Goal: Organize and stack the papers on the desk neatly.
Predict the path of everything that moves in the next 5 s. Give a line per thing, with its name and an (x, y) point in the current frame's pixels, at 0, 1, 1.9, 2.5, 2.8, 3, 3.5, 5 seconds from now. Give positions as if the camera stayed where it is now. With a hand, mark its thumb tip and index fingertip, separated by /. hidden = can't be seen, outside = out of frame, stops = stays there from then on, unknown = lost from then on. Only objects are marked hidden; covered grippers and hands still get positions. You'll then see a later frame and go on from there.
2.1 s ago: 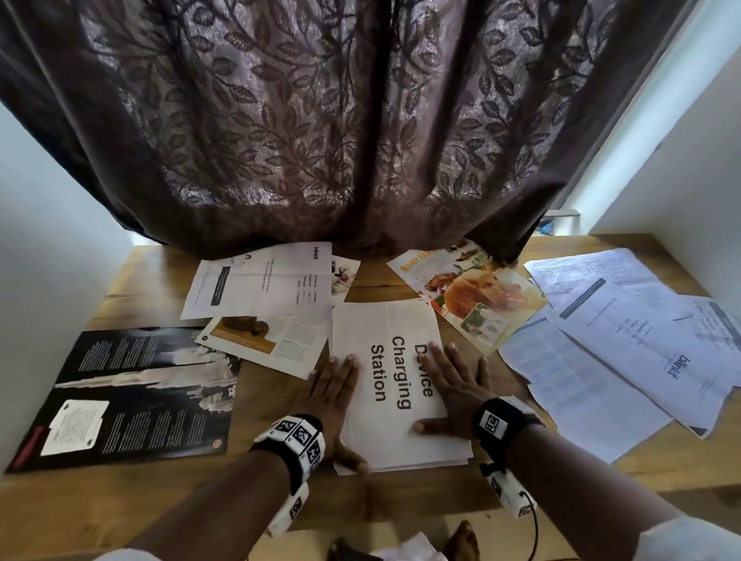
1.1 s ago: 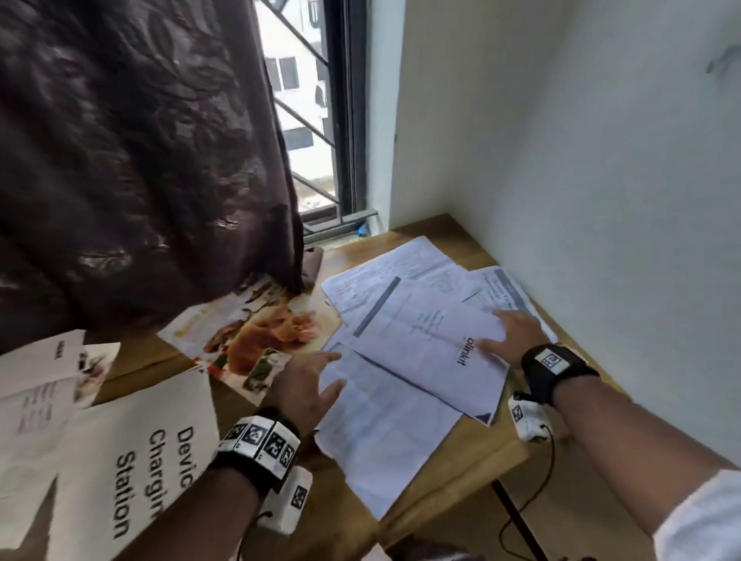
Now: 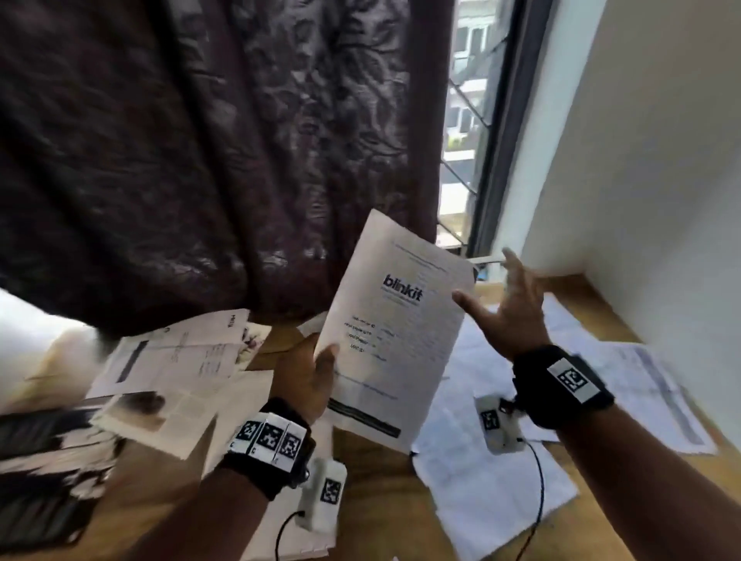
white blinkit cover sheet: (394, 330) (252, 461) (250, 458) (264, 470) (265, 449) stops
white sheet with blue table: (486, 474) (486, 474) (486, 474) (486, 474) (486, 474) (486, 474) (486, 474) (484, 447)
left hand: (337, 343)/(337, 334) (216, 466)/(210, 429) (218, 494)/(229, 421) (210, 493)/(226, 417) (214, 486)/(230, 417) (215, 495)/(229, 418) (260, 555)/(274, 435) (447, 431)/(455, 389)
right hand: (455, 291)/(502, 252) (309, 437)/(327, 407) (203, 463)/(224, 398) (242, 458)/(278, 378) (216, 548)/(250, 436) (265, 539)/(299, 429) (267, 539)/(300, 431) (541, 442)/(545, 439)

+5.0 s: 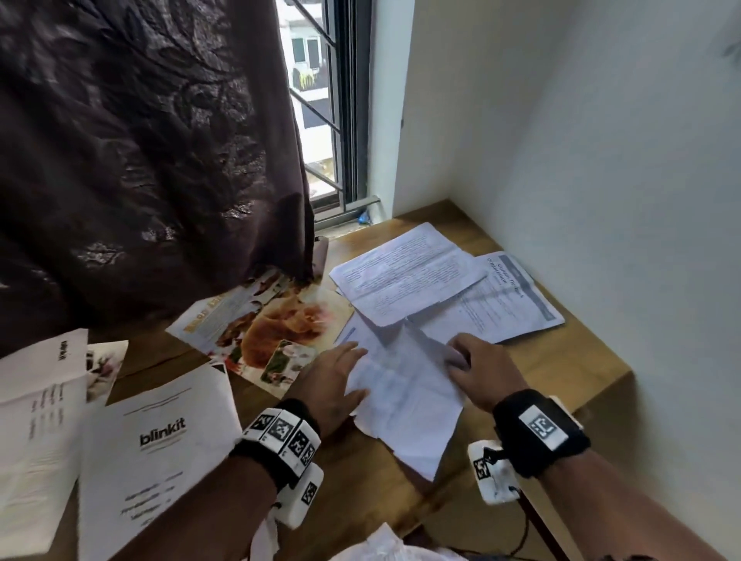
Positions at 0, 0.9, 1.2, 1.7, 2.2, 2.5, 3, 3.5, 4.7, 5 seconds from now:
white sheet with blue table: (403, 387) (213, 401) (56, 496) (35, 536) (170, 493) (160, 502) (162, 503) (157, 495) stops
left hand: (366, 386)/(365, 343) (175, 368)/(202, 358) (73, 422)/(82, 402) outside (89, 526)/(75, 482) (99, 524)/(82, 476) (114, 536)/(93, 470) outside/(111, 474) outside/(103, 495) outside/(103, 495)
right hand: (449, 364)/(451, 360) (340, 286)/(339, 258) (160, 418)/(158, 355) (132, 411)/(150, 396) (242, 439)/(255, 428) (225, 451)/(246, 430) (226, 452)/(244, 429) (78, 545)/(115, 446) (176, 535)/(209, 429) (176, 538)/(209, 429)

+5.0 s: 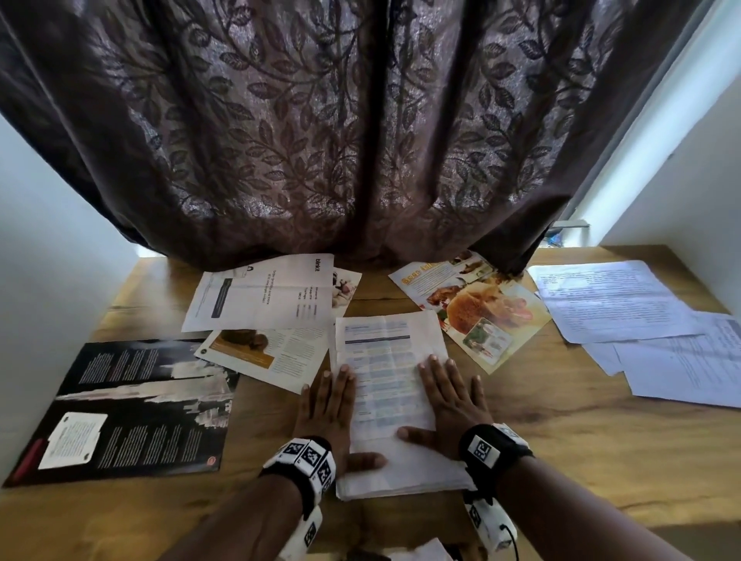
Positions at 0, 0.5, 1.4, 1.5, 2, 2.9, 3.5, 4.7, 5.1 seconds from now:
white sheet with dense text: (611, 301) (611, 301) (630, 293) (625, 287) (444, 328) (415, 376) (407, 396) (400, 402) (400, 402)
left hand: (388, 462)/(350, 376) (409, 432)/(359, 348) (490, 348)/(475, 315) (494, 336)/(476, 315) (396, 321)/(390, 321) (335, 342)/(336, 348) (359, 397)/(337, 356) (355, 430)/(354, 362) (356, 463)/(352, 364)
right hand: (399, 431)/(425, 363) (472, 402)/(474, 373) (585, 313)/(590, 320) (582, 308)/(582, 309) (432, 395)/(426, 401) (475, 381)/(472, 347) (462, 385)/(446, 359) (363, 423)/(376, 339) (428, 446)/(435, 355)

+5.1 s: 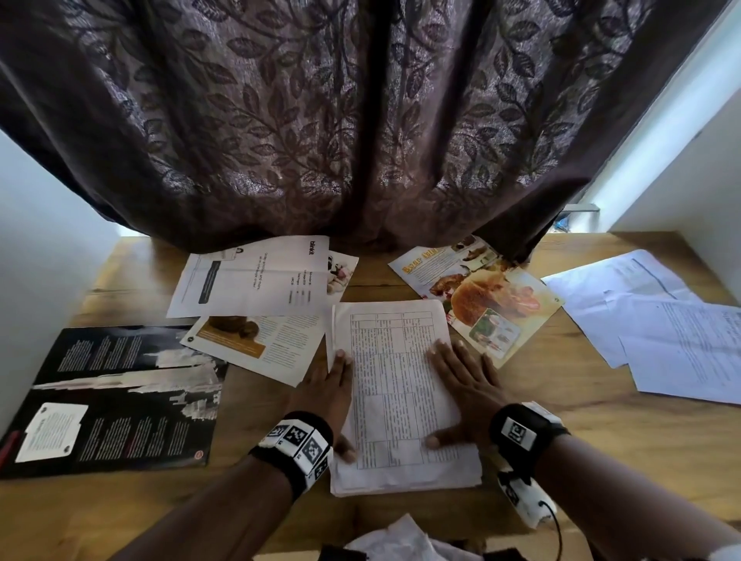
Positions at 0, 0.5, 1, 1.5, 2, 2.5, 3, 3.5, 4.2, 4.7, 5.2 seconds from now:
Curtain Tie-back Organization sheet: (685, 350) (685, 350) (685, 350) (670, 357) (677, 355) (589, 312) (408, 388) (395, 395) (408, 376) stops
creased white sheet with dark line: (602, 294) (602, 294) (602, 294) (602, 294) (602, 294) (602, 294) (602, 294) (602, 294) (602, 294) (602, 294) (627, 314)
left hand: (351, 458)/(348, 354) (380, 429)/(360, 338) (589, 346)/(567, 321) (647, 320)/(635, 290) (656, 318)/(645, 307) (573, 315)/(549, 293) (363, 390)/(344, 344) (356, 430)/(345, 367) (353, 483)/(347, 369) (432, 355)/(406, 324) (573, 329)/(555, 317)
right hand: (426, 442)/(435, 346) (452, 426)/(453, 351) (680, 385)/(697, 362) (697, 392)/(709, 366) (694, 392)/(713, 363) (645, 338)/(624, 352) (449, 371)/(447, 356) (408, 373)/(424, 320) (419, 461)/(427, 359) (559, 360)/(573, 322) (631, 359)/(619, 349)

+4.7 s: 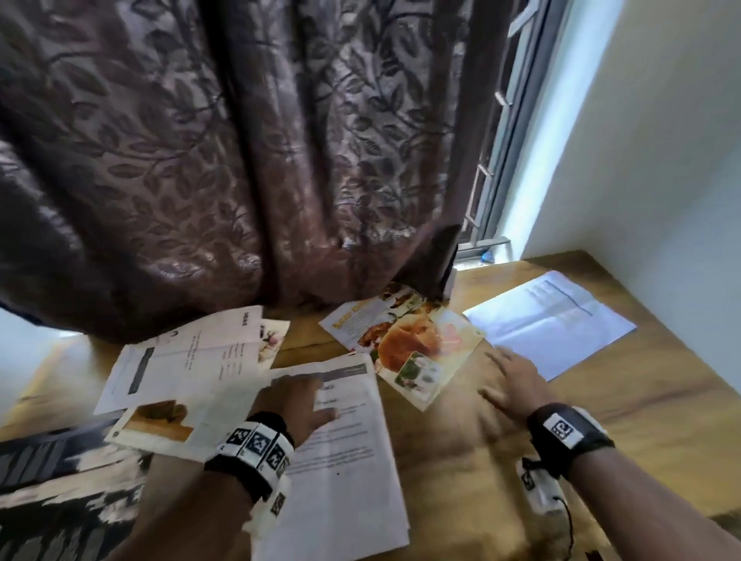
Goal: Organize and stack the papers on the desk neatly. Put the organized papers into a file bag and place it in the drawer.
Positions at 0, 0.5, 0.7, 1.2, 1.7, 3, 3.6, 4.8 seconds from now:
creased white sheet with dark line: (549, 323) (537, 338) (554, 333) (407, 387) (329, 449) stops
left hand: (343, 411)/(322, 382) (478, 360)/(465, 351) (492, 322)/(480, 339) (401, 336)/(383, 346) (289, 455)/(265, 421) (276, 511)/(282, 417) (269, 535)/(279, 414) outside/(508, 509)
right hand: (477, 392)/(487, 352) (545, 378)/(536, 371) (566, 365)/(554, 353) (476, 416)/(456, 417) (371, 510)/(363, 502) (269, 453)/(291, 386) (366, 517)/(363, 407) (585, 559)/(530, 546)

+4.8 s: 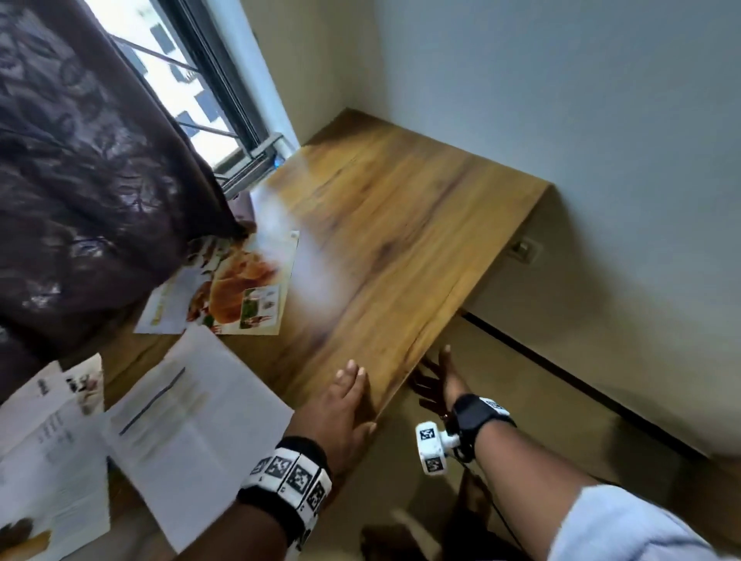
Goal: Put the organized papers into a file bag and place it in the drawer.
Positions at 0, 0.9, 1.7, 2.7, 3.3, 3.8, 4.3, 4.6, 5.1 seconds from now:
wooden desk drawer: hidden (464, 345) (532, 416) (483, 374) (425, 365) hidden hidden hidden hidden
yellow and white blinkit file bag: hidden hidden (463, 371) (441, 235) (184, 265) outside outside (60, 530) (38, 535)
left hand: (376, 415)/(364, 355) (385, 449)/(362, 385) (490, 406)/(455, 360) (406, 294)/(420, 275) (165, 330)/(192, 288) outside outside (116, 502)/(92, 485) (197, 478)/(160, 496)
right hand: (447, 343)/(420, 362) (473, 363)/(444, 381) (559, 441)/(616, 411) (472, 378)/(537, 357) (406, 396)/(427, 347) (154, 392)/(130, 363) (96, 395)/(93, 384) (153, 376)/(152, 355) (219, 385)/(241, 384)

